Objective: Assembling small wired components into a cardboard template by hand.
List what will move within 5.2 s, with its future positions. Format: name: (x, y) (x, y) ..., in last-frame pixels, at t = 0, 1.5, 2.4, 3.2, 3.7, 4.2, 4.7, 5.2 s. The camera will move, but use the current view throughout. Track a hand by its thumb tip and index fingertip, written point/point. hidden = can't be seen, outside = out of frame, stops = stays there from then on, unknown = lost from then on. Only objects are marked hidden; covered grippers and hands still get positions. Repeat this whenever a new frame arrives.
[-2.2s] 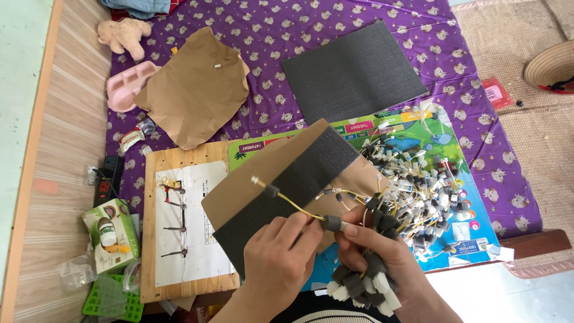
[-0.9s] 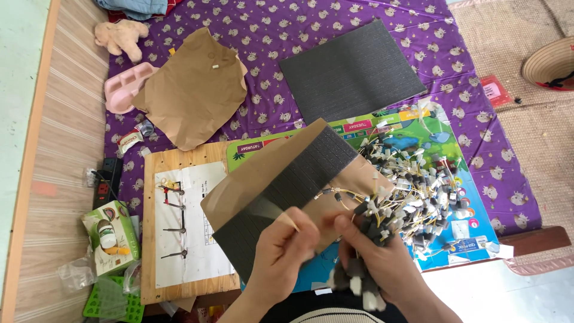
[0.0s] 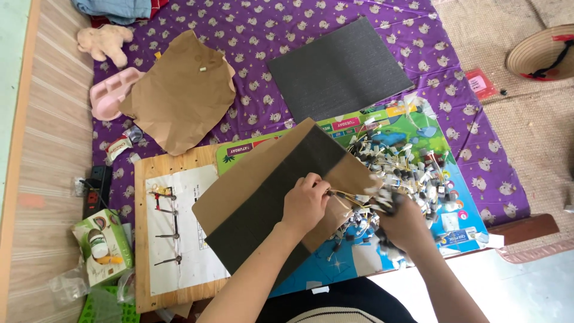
bundle of foam-wrapped wires: (391, 220) (339, 233) (323, 231) (342, 231) (344, 233) (341, 241) (354, 241) (353, 255)
yellow wire with white connectors: (344, 195) (301, 198) (278, 205) (272, 210) (275, 199) (272, 201) (272, 226) (276, 259)
dark gray foam strip: hidden hidden (290, 301) (297, 214) (303, 214) (303, 218) (303, 222) (293, 234)
left hand: (325, 199)/(325, 192) (284, 230)/(291, 227) (281, 281)/(257, 278) (297, 223)/(296, 240) (302, 222)/(303, 239) (304, 218)/(292, 241) (296, 220)/(300, 194) (292, 205)/(290, 193)
right hand: (370, 218)/(383, 210) (318, 230)/(312, 222) (299, 233)/(291, 229) (318, 211)/(303, 206) (318, 216)/(312, 212) (306, 231)/(301, 231) (329, 222)/(315, 219) (317, 249)/(320, 252)

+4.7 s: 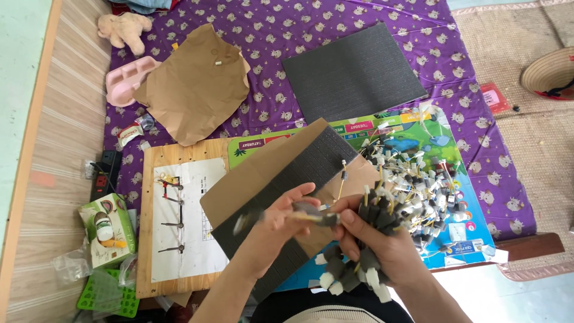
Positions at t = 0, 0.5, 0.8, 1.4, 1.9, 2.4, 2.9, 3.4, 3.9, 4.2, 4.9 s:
bundle of foam-wrapped wires: (370, 238) (366, 251) (367, 238) (372, 241) (376, 245) (370, 245) (369, 252) (357, 254) (378, 253) (398, 235) (351, 236)
yellow wire with white connectors: (291, 215) (295, 247) (294, 234) (293, 207) (294, 212) (278, 227) (278, 254) (251, 260) hidden hidden hidden
yellow wire with white connectors: (342, 184) (342, 184) (342, 184) (342, 184) (342, 184) (342, 184) (342, 184) (342, 184) (342, 184) (342, 188) (318, 193)
dark gray foam strip: (318, 216) (308, 226) (315, 214) (329, 220) (328, 217) (320, 219) (322, 234) hidden hidden hidden hidden
left hand: (312, 213)/(314, 189) (310, 198)/(308, 186) (333, 229)/(324, 213) (343, 251)/(336, 247) (335, 243)/(337, 226) (328, 238)/(328, 223) (331, 250)/(330, 222) (303, 234)/(305, 255) (333, 254)/(339, 260) (331, 211)/(327, 209) (301, 213)/(310, 209)
right hand: (346, 217)/(331, 214) (331, 243)/(333, 246) (337, 225)/(339, 226) (348, 209)/(348, 221) (351, 219)/(350, 225) (339, 218)/(331, 220) (338, 230)/(331, 230) (323, 235)/(315, 242) (360, 231)/(345, 232) (381, 211)/(370, 207) (328, 222)/(322, 219)

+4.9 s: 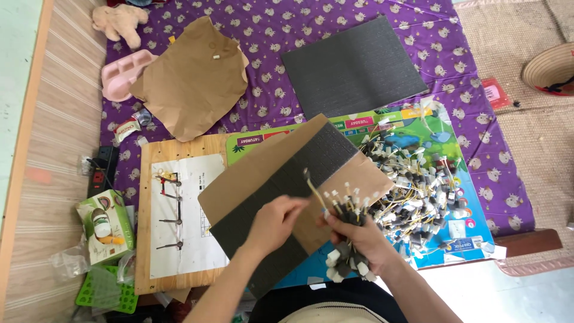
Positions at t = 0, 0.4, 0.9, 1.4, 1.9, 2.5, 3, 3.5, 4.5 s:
bundle of foam-wrapped wires: (350, 233) (340, 229) (337, 226) (334, 242) (354, 233) (359, 245) (354, 245) stops
yellow wire with white connectors: (317, 193) (310, 193) (309, 190) (280, 199) (323, 169) (300, 197) (298, 199) (294, 194) (291, 197)
dark gray foam strip: hidden hidden (288, 299) (283, 222) (291, 203) (320, 217) (317, 214) (314, 210) (314, 207)
left hand: (299, 210)/(309, 206) (266, 239)/(282, 220) (268, 297)/(259, 299) (291, 234)/(287, 214) (287, 213)/(291, 182) (314, 221)/(306, 160) (312, 217)/(299, 159) (311, 214)/(303, 162) (315, 213)/(296, 167)
right hand: (327, 220)/(321, 217) (324, 213)/(315, 214) (322, 206)/(316, 209) (308, 228)/(298, 230) (333, 207)/(315, 206) (329, 215)/(323, 231) (326, 214)/(322, 236) (323, 205)/(321, 224) (329, 215)/(322, 210)

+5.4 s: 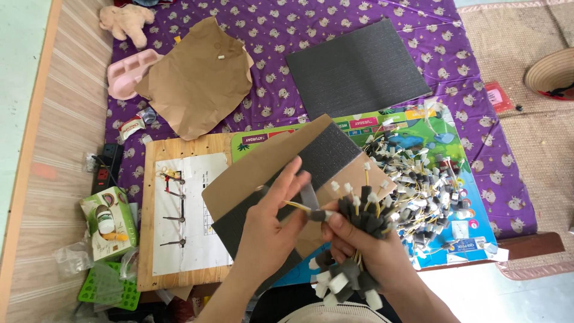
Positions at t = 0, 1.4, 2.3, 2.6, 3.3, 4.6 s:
bundle of foam-wrapped wires: (357, 242) (363, 247) (366, 242) (375, 237) (375, 248) (377, 251)
yellow wire with white connectors: (294, 205) (297, 236) (306, 209) (309, 199) (301, 212) (288, 226)
dark gray foam strip: (311, 202) (310, 208) (319, 221) (333, 217) (339, 210) (329, 223)
left hand: (304, 212)/(297, 160) (308, 188)/(296, 154) (330, 224)/(334, 218) (326, 245)/(337, 245) (325, 228)/(338, 216) (338, 240)/(339, 214)
right hand: (334, 220)/(324, 217) (335, 236)/(330, 216) (335, 224)/(340, 219) (350, 206)/(347, 216) (353, 211)/(345, 206) (343, 229)/(345, 223)

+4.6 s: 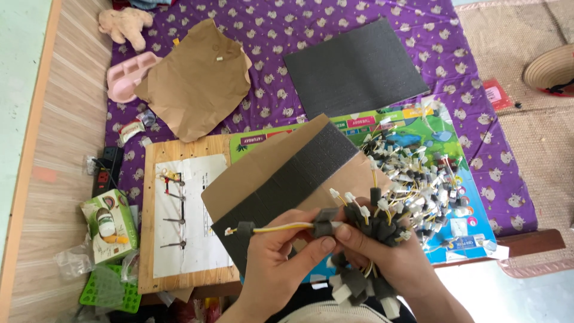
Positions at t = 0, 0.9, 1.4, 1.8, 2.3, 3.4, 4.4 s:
bundle of foam-wrapped wires: (371, 251) (370, 253) (361, 249) (370, 241) (445, 231) (366, 239) (331, 227)
yellow wire with white connectors: (283, 227) (288, 261) (308, 236) (340, 219) hidden hidden hidden
yellow wire with white connectors: hidden hidden hidden hidden (344, 225) (325, 197) (301, 188)
left hand: (332, 240)/(333, 214) (329, 249)/(327, 216) (328, 239)/(322, 250) (331, 227)/(326, 270) (338, 220)/(335, 213) (314, 200)/(323, 207) (267, 265)/(270, 260)
right hand: (338, 230)/(340, 224) (341, 232)/(338, 216) (331, 227)/(334, 244) (350, 221)/(328, 204) (418, 205)/(409, 206) (341, 230)/(333, 215) (312, 211)/(308, 211)

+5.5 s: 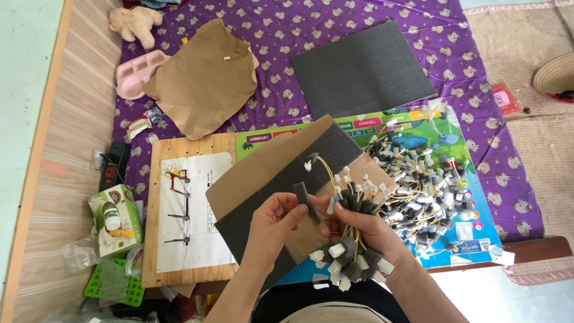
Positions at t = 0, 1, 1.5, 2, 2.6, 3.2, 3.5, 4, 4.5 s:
bundle of foam-wrapped wires: (355, 231) (359, 237) (354, 241) (363, 241) (371, 247) (364, 239) (367, 232) (367, 240) (365, 242)
yellow wire with white connectors: (327, 169) (294, 189) (292, 190) (299, 195) (292, 236) (293, 244) (301, 201) (295, 203) (287, 200)
dark gray foam strip: (306, 203) (319, 211) (315, 212) (310, 213) (307, 222) (315, 218) (326, 216) (328, 210) (320, 206)
left hand: (306, 207)/(304, 202) (317, 215)/(295, 227) (314, 212)/(293, 225) (313, 213)/(317, 186) (288, 199)/(303, 196) (321, 219)/(318, 200) (335, 248)/(333, 249) (321, 234)/(332, 223) (322, 234)/(323, 198)
right hand: (335, 205)/(313, 202) (334, 220)/(327, 213) (323, 230)/(328, 226) (339, 220)/(328, 215) (345, 239)/(336, 223) (331, 231)/(330, 230) (340, 209)/(340, 214) (343, 208)/(341, 228) (339, 227)/(342, 227)

